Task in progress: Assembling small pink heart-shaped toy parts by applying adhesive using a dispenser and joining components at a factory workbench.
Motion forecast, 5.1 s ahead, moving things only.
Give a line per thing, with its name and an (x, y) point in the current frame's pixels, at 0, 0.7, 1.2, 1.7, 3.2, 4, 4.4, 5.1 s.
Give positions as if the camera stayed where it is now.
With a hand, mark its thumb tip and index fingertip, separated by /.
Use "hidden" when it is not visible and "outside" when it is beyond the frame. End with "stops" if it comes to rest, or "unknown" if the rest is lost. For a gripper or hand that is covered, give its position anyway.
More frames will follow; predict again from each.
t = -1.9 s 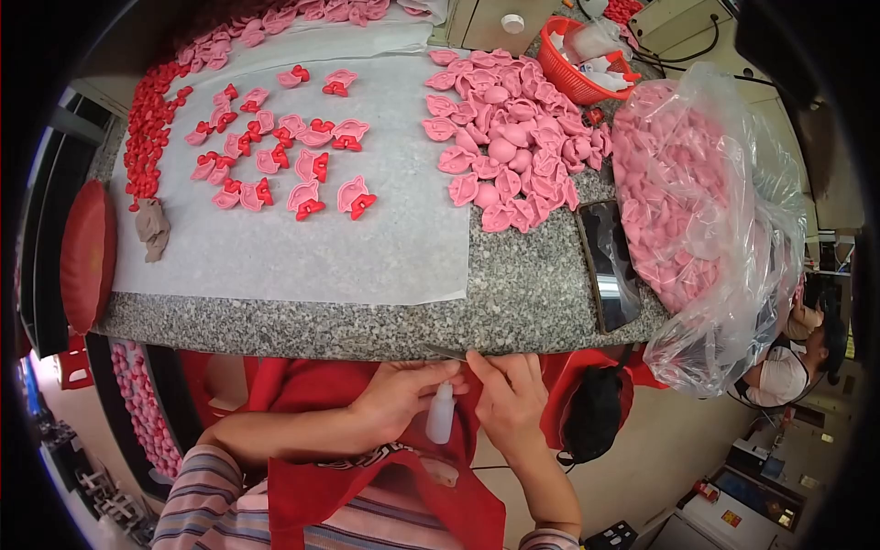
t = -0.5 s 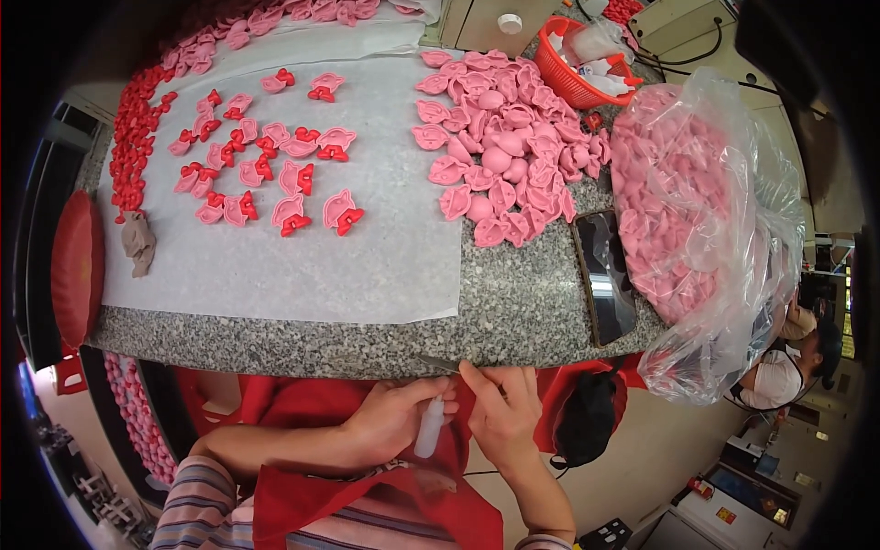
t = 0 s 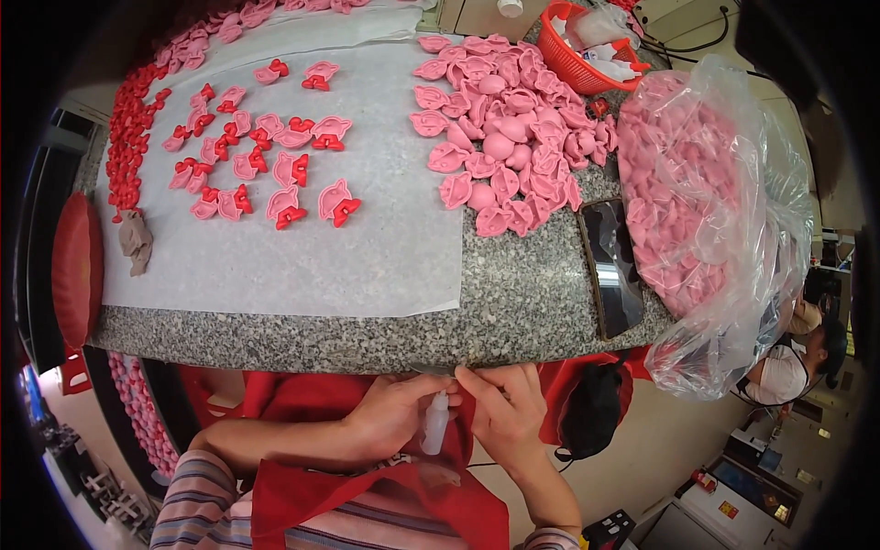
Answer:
small translucent glue bottle: (435, 425) (441, 425) (459, 404) hidden (492, 251) (551, 268) (457, 262) (486, 256)
thin metal blade tool: (437, 368) (450, 361) (330, 358) hidden hidden (114, 271) stops
pink toy part with red bow: (337, 202) (337, 202) (337, 202) (337, 202) (337, 202) (337, 202) (365, 210) (378, 213)
left hand: (445, 377)/(455, 370) (453, 377)/(461, 366) (466, 375)/(470, 377) (417, 398)/(424, 380) (226, 213)/(207, 176) (303, 224)/(300, 194) (354, 201)/(354, 186) (340, 178)/(395, 167)
right hand: (482, 387)/(466, 365) (488, 383)/(477, 359) (380, 369)/(384, 336) unknown

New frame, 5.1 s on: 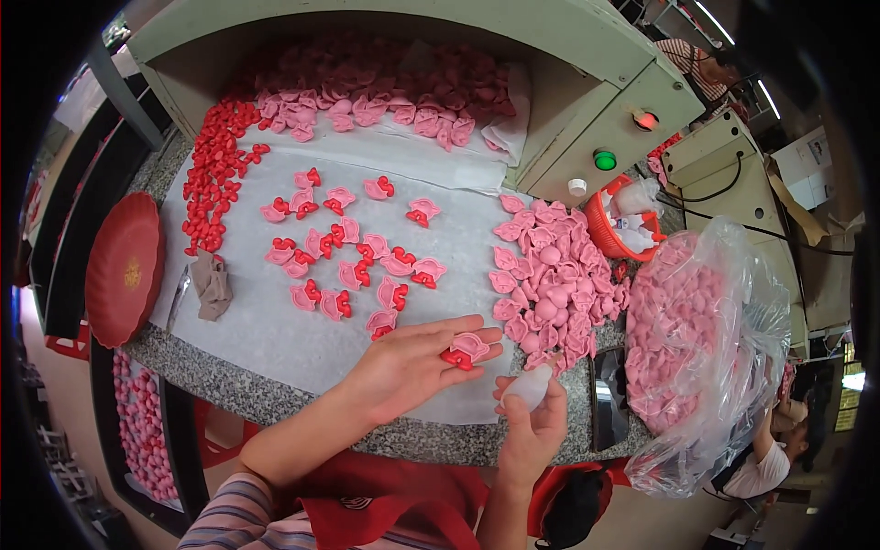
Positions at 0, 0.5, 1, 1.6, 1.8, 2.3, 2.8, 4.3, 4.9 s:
small translucent glue bottle: (528, 389) (531, 395) (522, 382) (507, 374) (508, 369) (505, 368) (505, 366) (499, 360) (525, 376)
pink toy part with red bow: (465, 351) (467, 338) (462, 335) (418, 323) (416, 312) (417, 311) (417, 310) (425, 316) (461, 331)
left hand: (449, 323)/(478, 315) (443, 319)/(475, 306) (438, 330)/(465, 301) (395, 303)/(416, 278) (394, 294)/(416, 270) (397, 304)/(424, 279) (395, 299)/(420, 278) (397, 307)/(422, 285) (430, 321)/(453, 302)
right hand: (510, 394)/(533, 369) (510, 401)/(537, 378) (505, 391)/(533, 377) (499, 380)/(524, 369) (497, 377)/(525, 364) (495, 375)/(524, 362) (494, 375)/(523, 362) (491, 368)/(513, 359) (510, 378)/(531, 370)

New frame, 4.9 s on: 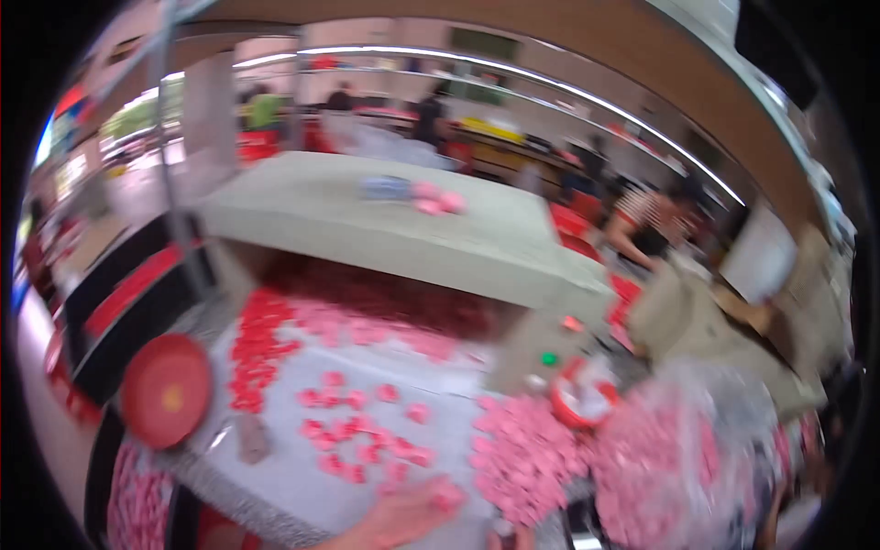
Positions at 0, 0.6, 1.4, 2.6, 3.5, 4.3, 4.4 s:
small translucent glue bottle: (503, 528) outside outside stops
pink toy part with red bow: (445, 496) (473, 508) (454, 511) hidden hidden hidden (455, 520)
left hand: (421, 489)/(439, 476) (445, 499)/(468, 484) (432, 504)/(454, 490) unknown
right hand: (490, 530)/(508, 523) outside/(536, 549) outside stops

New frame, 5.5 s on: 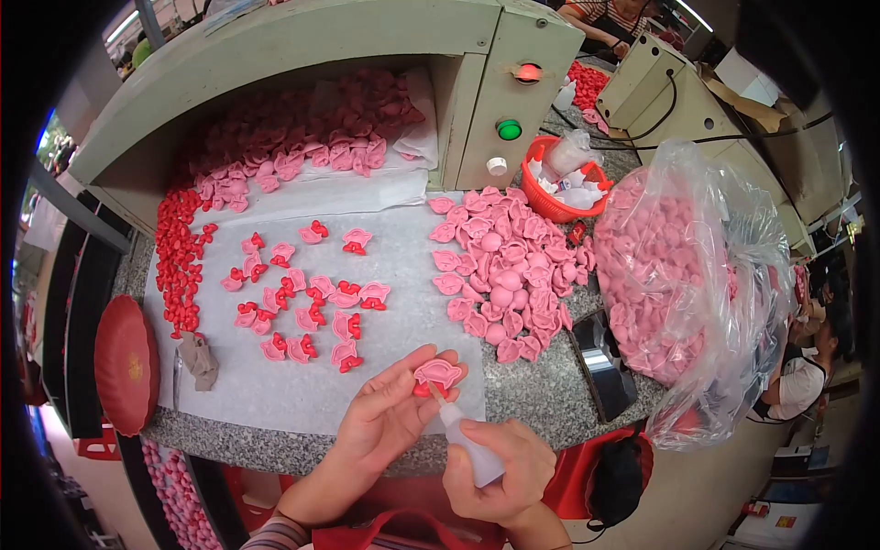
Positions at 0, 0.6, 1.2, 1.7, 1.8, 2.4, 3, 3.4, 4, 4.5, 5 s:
small translucent glue bottle: (472, 447) (477, 446) (484, 446) (480, 449) (482, 450) (480, 451) (488, 448) (487, 448) (486, 448) (493, 448) (493, 452)
right hand: (455, 445)/(473, 423) (461, 444)/(479, 422) (468, 440)/(487, 422) (465, 444)/(480, 423) (466, 445)/(481, 424) (461, 442)/(481, 425) (473, 441)/(488, 427) (470, 442)/(485, 424) (467, 439)/(487, 422) (473, 439)/(494, 421) (472, 444)/(493, 427)

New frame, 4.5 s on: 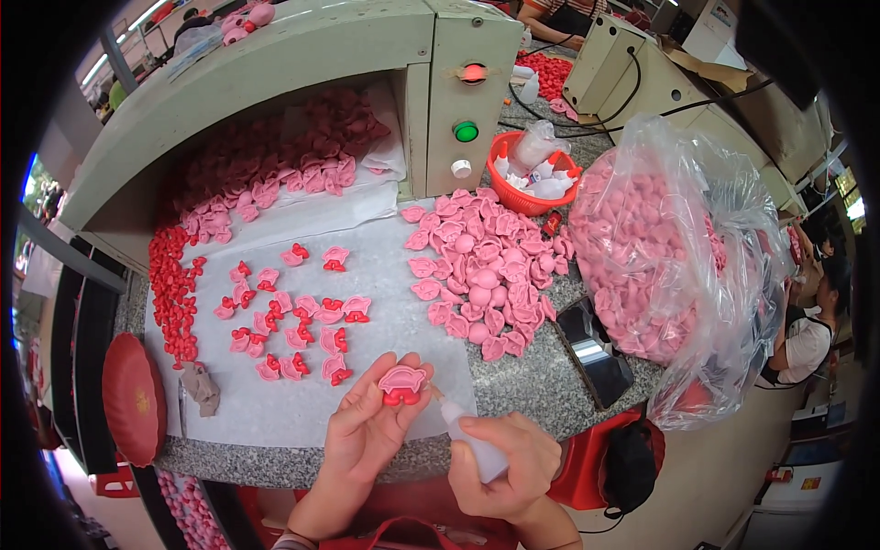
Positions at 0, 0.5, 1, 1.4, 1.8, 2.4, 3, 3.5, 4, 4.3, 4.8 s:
small translucent glue bottle: (476, 444) (474, 449) (467, 450) (460, 451) (454, 456) (450, 459) (449, 467) (442, 469) (440, 467) (443, 473) (437, 469)
right hand: (456, 437)/(471, 417) (456, 443)/(471, 423) (452, 445)/(466, 426) (447, 444)/(460, 426) (440, 449)/(451, 430) (436, 453)/(451, 434) (437, 462)/(450, 442) (433, 466)/(442, 445) stops

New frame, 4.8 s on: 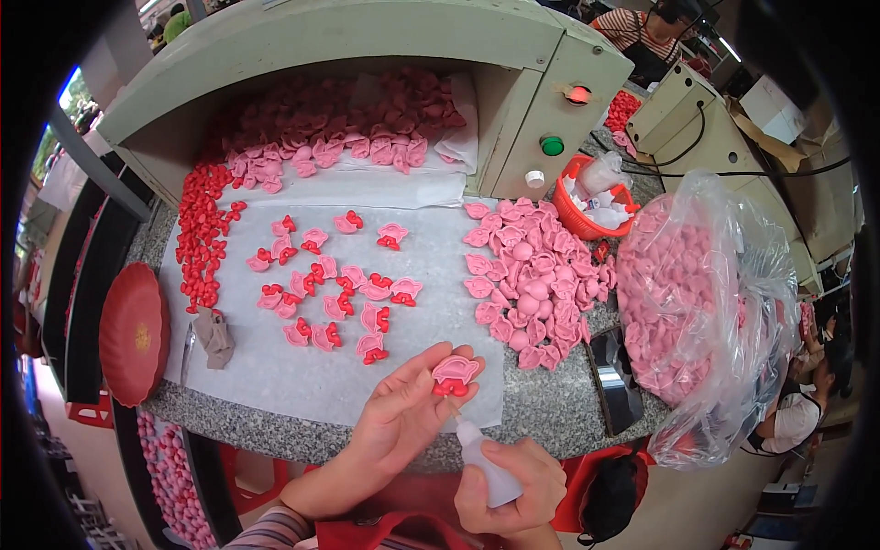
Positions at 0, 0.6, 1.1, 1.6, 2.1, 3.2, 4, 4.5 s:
small translucent glue bottle: (488, 466) (491, 464) (492, 463) (493, 461) (492, 463) (585, 365) stops
pink toy part with red bow: (454, 374) (455, 376) (455, 377) (454, 377) (454, 377) hidden (426, 361) (416, 368)
plain pink toy part: (529, 357) (529, 357) (529, 357) (529, 357) (529, 357) (534, 358) (471, 435) (451, 444)
right hand: (468, 462)/(490, 443) (469, 459)/(491, 441) (467, 457)/(490, 440) (467, 457)/(493, 439) (469, 462)/(492, 441) (525, 374)/(548, 360) (488, 420)/(511, 398) (510, 410)/(526, 397)

